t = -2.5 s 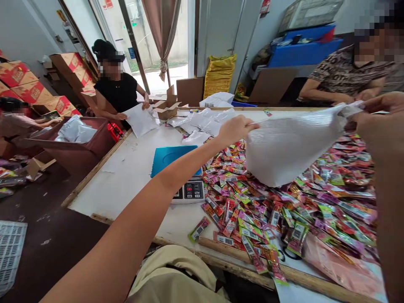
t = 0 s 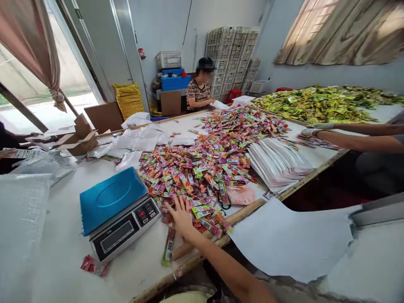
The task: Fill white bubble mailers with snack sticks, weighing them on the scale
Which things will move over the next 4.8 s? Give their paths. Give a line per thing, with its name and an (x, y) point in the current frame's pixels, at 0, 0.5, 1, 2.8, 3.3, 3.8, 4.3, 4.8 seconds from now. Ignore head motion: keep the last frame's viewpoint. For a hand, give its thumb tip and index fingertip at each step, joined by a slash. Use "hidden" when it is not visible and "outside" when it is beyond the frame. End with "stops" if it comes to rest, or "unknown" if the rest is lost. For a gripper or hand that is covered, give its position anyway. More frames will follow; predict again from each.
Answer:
flat white bubble mailer: hidden hidden (40, 246) (71, 199) stops
digital scale with blue top: (118, 210) (118, 210) (118, 210) (118, 210) (118, 210) (118, 210) (123, 204) (122, 204)
heap of colorful snack packets: (193, 173) (206, 163) (195, 161) (188, 162) (188, 162) (188, 162) (196, 166) (187, 166)
right hand: (172, 223)/(165, 203) (189, 185)/(190, 180) (190, 179)/(192, 177) (190, 176)/(195, 168) unknown

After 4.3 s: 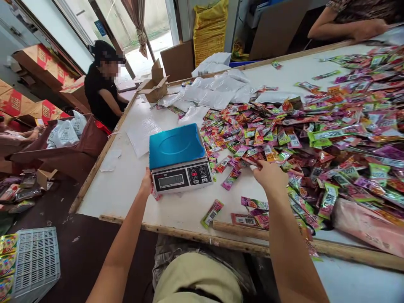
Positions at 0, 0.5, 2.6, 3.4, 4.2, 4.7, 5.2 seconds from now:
red snack packet: (157, 195) (157, 195) (198, 216) stops
left hand: (146, 166)/(157, 167) (146, 170)/(159, 169) (196, 218)/(199, 213) stops

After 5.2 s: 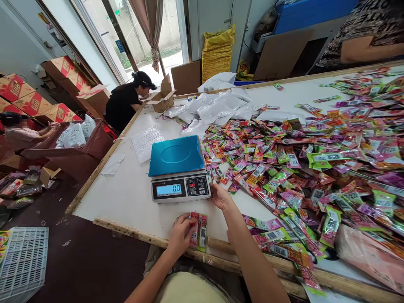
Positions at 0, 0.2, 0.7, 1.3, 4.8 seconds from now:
digital scale with blue top: (179, 167) (179, 167) (179, 167) (178, 167) (108, 196)
red snack packet: (194, 229) (195, 229) (195, 229) (194, 229) (204, 227)
left hand: (191, 228)/(195, 223) (191, 228)/(195, 223) (191, 229)/(195, 223) (191, 229)/(195, 223) (80, 183)/(90, 185)

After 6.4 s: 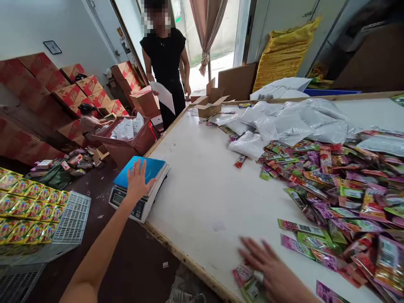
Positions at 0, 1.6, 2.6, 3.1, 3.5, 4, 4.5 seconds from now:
red snack packet: (242, 278) (248, 251) (248, 251) (248, 251) (248, 251) hidden hidden
green and red snack packet: (255, 289) (269, 251) (269, 251) (269, 251) (269, 251) (266, 246) hidden
heap of colorful snack packets: (341, 189) (384, 200) outside outside outside outside outside
left hand: (152, 174)/(141, 161) (169, 195)/(163, 192) (243, 153)/(228, 145) (306, 181)/(297, 170) (384, 233)/(388, 222) (245, 162)/(236, 150) (251, 154)/(236, 138)
right hand: (260, 268)/(240, 248) (304, 227)/(286, 212) (306, 230)/(293, 209) (321, 222)/(313, 218) unknown

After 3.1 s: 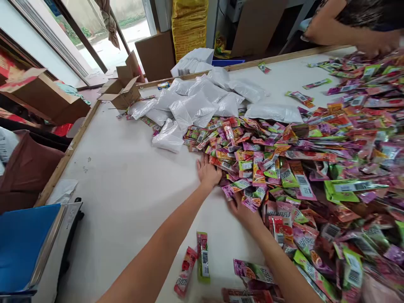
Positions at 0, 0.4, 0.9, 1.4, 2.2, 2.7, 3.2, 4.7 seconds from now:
green and red snack packet: (203, 256) (203, 256) (203, 245) hidden hidden hidden hidden hidden
filled white bubble mailer: (169, 136) (169, 136) (169, 136) (170, 133) (180, 131) (144, 130) (131, 137) (138, 130)
filled white bubble mailer: (193, 109) (193, 109) (193, 109) (193, 109) (174, 89) (163, 76) (138, 112) (138, 105)
heap of colorful snack packets: (290, 168) (323, 154) (327, 170) (330, 159) (277, 141) (277, 141) (277, 141) (342, 158)
left hand: (218, 165)/(212, 154) (265, 193)/(266, 180) (170, 162)/(160, 151) (176, 149)/(157, 137) (167, 138)/(165, 135) (142, 147)/(141, 142) (141, 152)/(138, 148) (154, 190)/(156, 185)

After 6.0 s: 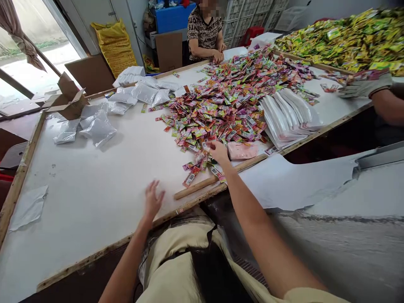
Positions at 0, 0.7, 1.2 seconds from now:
left hand: (160, 190)/(158, 181) (184, 200)/(186, 198) (183, 199)/(185, 198)
right hand: (209, 149)/(205, 144) (209, 156)/(210, 156) (211, 156)/(210, 151)

